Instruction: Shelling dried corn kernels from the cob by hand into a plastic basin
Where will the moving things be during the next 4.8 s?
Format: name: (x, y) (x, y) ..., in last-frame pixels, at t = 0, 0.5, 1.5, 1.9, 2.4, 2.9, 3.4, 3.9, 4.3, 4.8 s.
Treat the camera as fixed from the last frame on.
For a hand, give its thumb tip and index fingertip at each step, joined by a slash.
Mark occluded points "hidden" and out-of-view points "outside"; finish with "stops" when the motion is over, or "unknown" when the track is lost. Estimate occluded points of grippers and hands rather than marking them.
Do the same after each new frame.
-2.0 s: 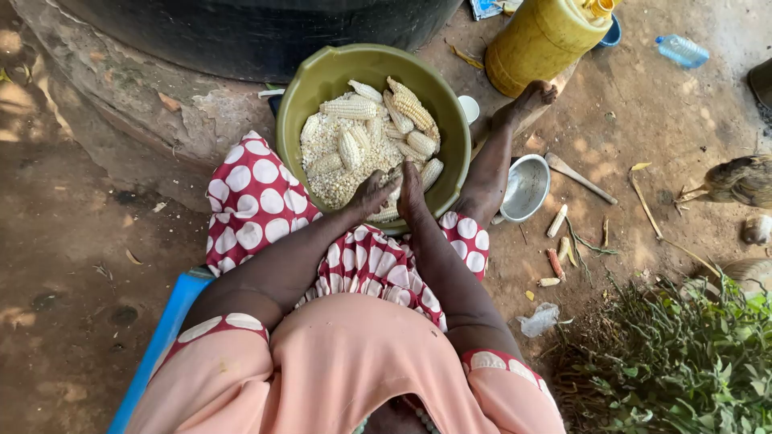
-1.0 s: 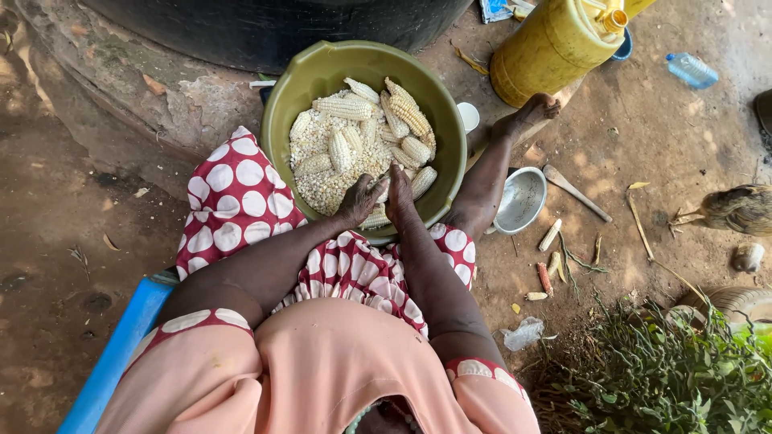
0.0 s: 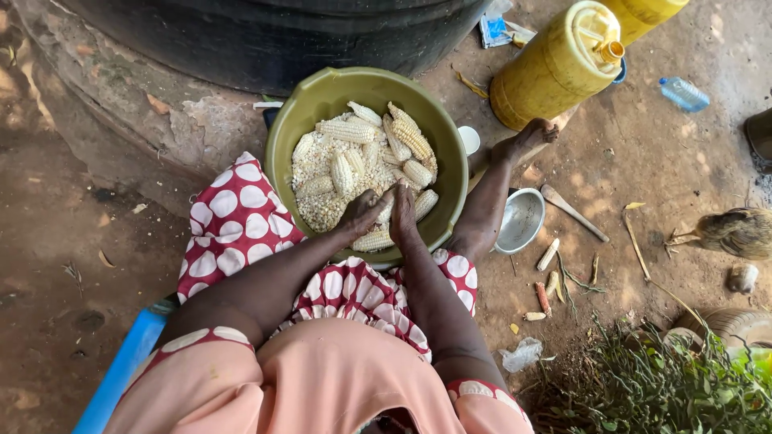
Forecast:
left hand: (388, 191)/(378, 203) (370, 182)/(371, 197) (378, 185)/(379, 198) (384, 186)/(378, 197) (377, 187)/(376, 200) (371, 188)/(372, 202) (390, 192)/(380, 199) (371, 188)/(374, 196) (395, 194)/(381, 195) (372, 188)/(374, 198)

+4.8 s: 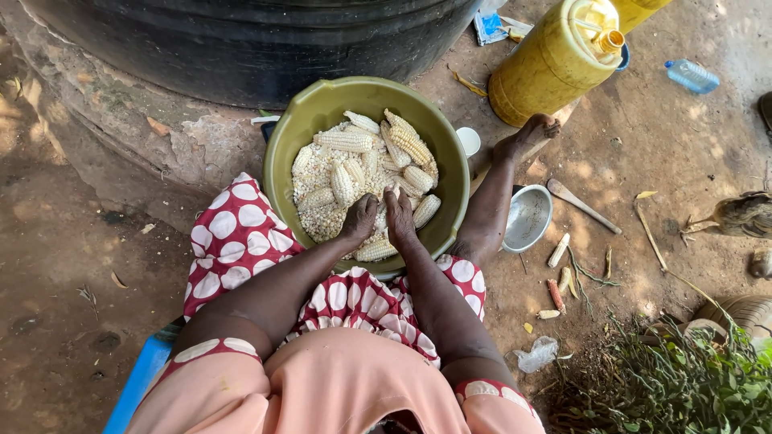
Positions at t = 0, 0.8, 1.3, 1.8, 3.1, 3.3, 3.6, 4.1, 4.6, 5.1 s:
white dried corn cob: (382, 211) (389, 209) (387, 208) (386, 208) (396, 207) (392, 205) (388, 208) (394, 205) stops
left hand: (374, 195)/(377, 204) (389, 202)/(383, 205) (380, 201)/(383, 212) (380, 204)/(381, 212) (393, 204)/(384, 205) (388, 199)/(380, 199) (371, 196)/(372, 205) (391, 200)/(387, 201) (391, 207)/(392, 202) (390, 200)/(388, 202)
right hand: (385, 185)/(399, 188) (403, 186)/(398, 192) (393, 184)/(402, 187) (383, 178)/(400, 178) (408, 185)/(398, 194) (408, 185)/(399, 191) (398, 186)/(392, 194) (406, 182)/(396, 192) stops

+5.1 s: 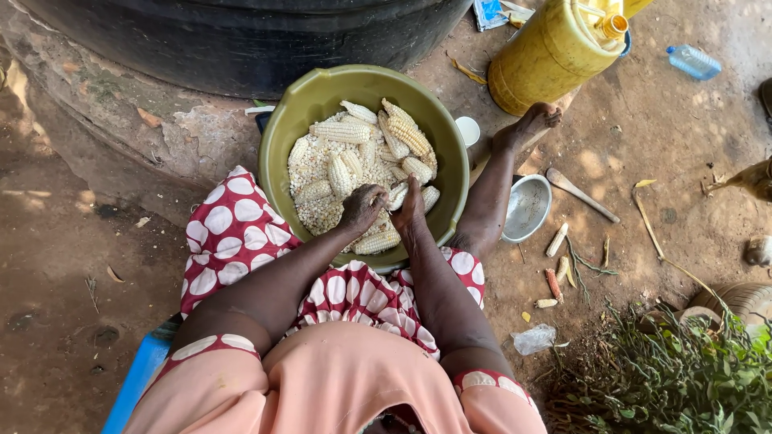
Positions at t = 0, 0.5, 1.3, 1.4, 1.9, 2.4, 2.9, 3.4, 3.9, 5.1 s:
white dried corn cob: (396, 197) (395, 196) (390, 201) (385, 200) (374, 199) (378, 187) (398, 193) (405, 205) (413, 201) (401, 165)
left hand: (389, 192)/(387, 193) (381, 197)/(382, 200) (377, 200)/(376, 201) (374, 197)/(370, 200) (348, 187)/(352, 195) (345, 180)/(351, 190) (387, 229)/(382, 233) (298, 191)/(281, 167) (279, 217)/(276, 194) (408, 171)/(409, 183)
right hand: (410, 171)/(400, 182) (408, 178)/(402, 184) (398, 192)/(391, 189) (393, 191)/(393, 184) (372, 195)/(374, 187) (387, 175)/(384, 186) (383, 194)/(401, 186) (389, 206)/(410, 192) (398, 194)/(414, 192) (414, 152)/(402, 154)

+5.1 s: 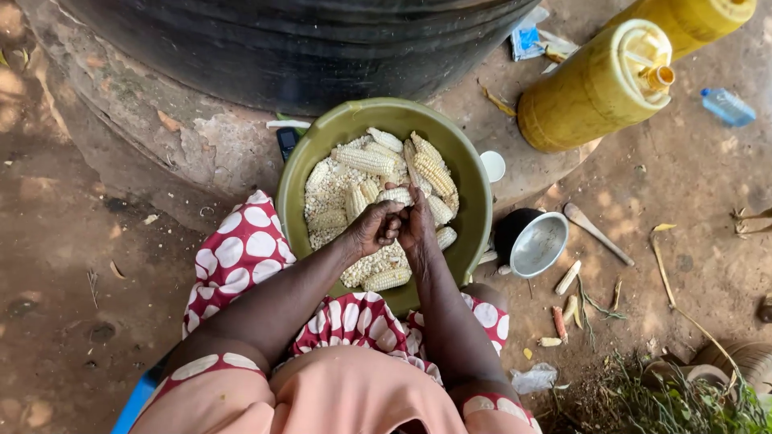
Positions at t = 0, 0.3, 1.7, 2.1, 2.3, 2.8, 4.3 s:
white dried corn cob: (396, 197) (394, 194) (380, 191) (377, 189) (379, 189) stops

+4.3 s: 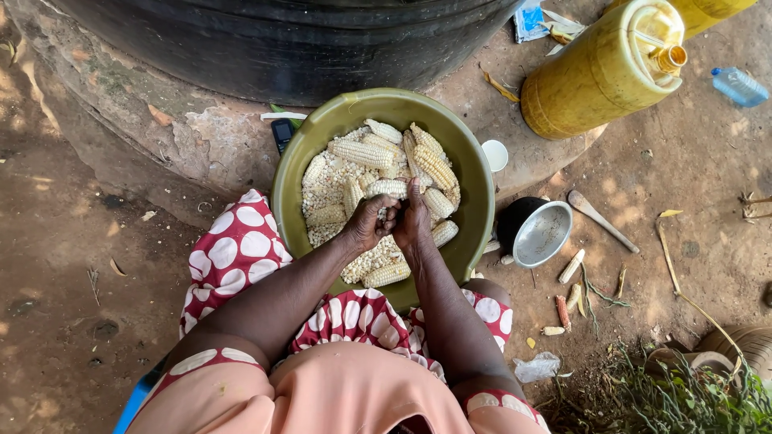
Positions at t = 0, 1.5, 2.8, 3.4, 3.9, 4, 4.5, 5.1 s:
white dried corn cob: (388, 189) (404, 199) (410, 200) (406, 203) (407, 203) (406, 202) (403, 207) (401, 209)
left hand: (397, 199)/(400, 206) (399, 183)/(408, 216) (398, 188)/(412, 198) (391, 190)/(404, 197) (399, 196)/(405, 208) (394, 190)/(403, 203) stops
right hand: (417, 178)/(400, 191) (421, 178)/(409, 189) (430, 177)/(418, 185) (422, 177)/(413, 186) (424, 177)/(414, 189) (424, 177)/(410, 189) stops

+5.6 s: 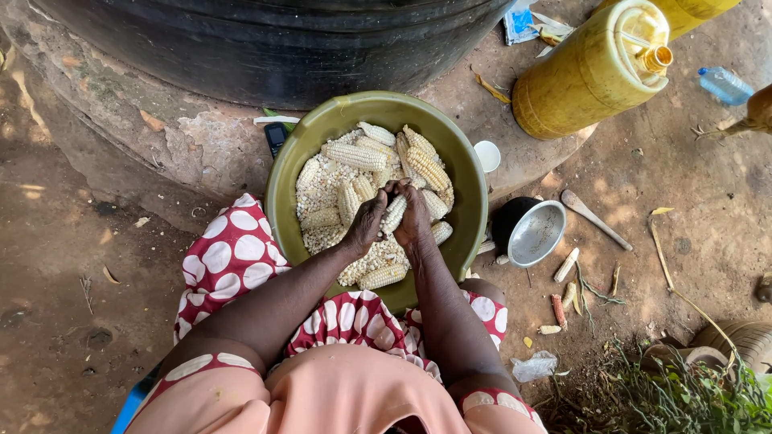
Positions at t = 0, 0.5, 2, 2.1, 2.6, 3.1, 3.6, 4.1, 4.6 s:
left hand: (386, 187)/(399, 204) (393, 183)/(400, 208) (391, 193)/(402, 200) (393, 192)/(402, 201) (397, 193)/(405, 200) (396, 194)/(401, 204) (398, 195)/(403, 208) (388, 195)/(391, 209) (390, 193)/(395, 209)
right hand: (397, 183)/(396, 189) (396, 185)/(392, 187) (389, 187)/(381, 186) (388, 188)/(379, 188) (416, 187)/(409, 191) (411, 184)/(404, 193) (417, 182)/(406, 193) (420, 181)/(414, 190) (416, 182)/(407, 188)

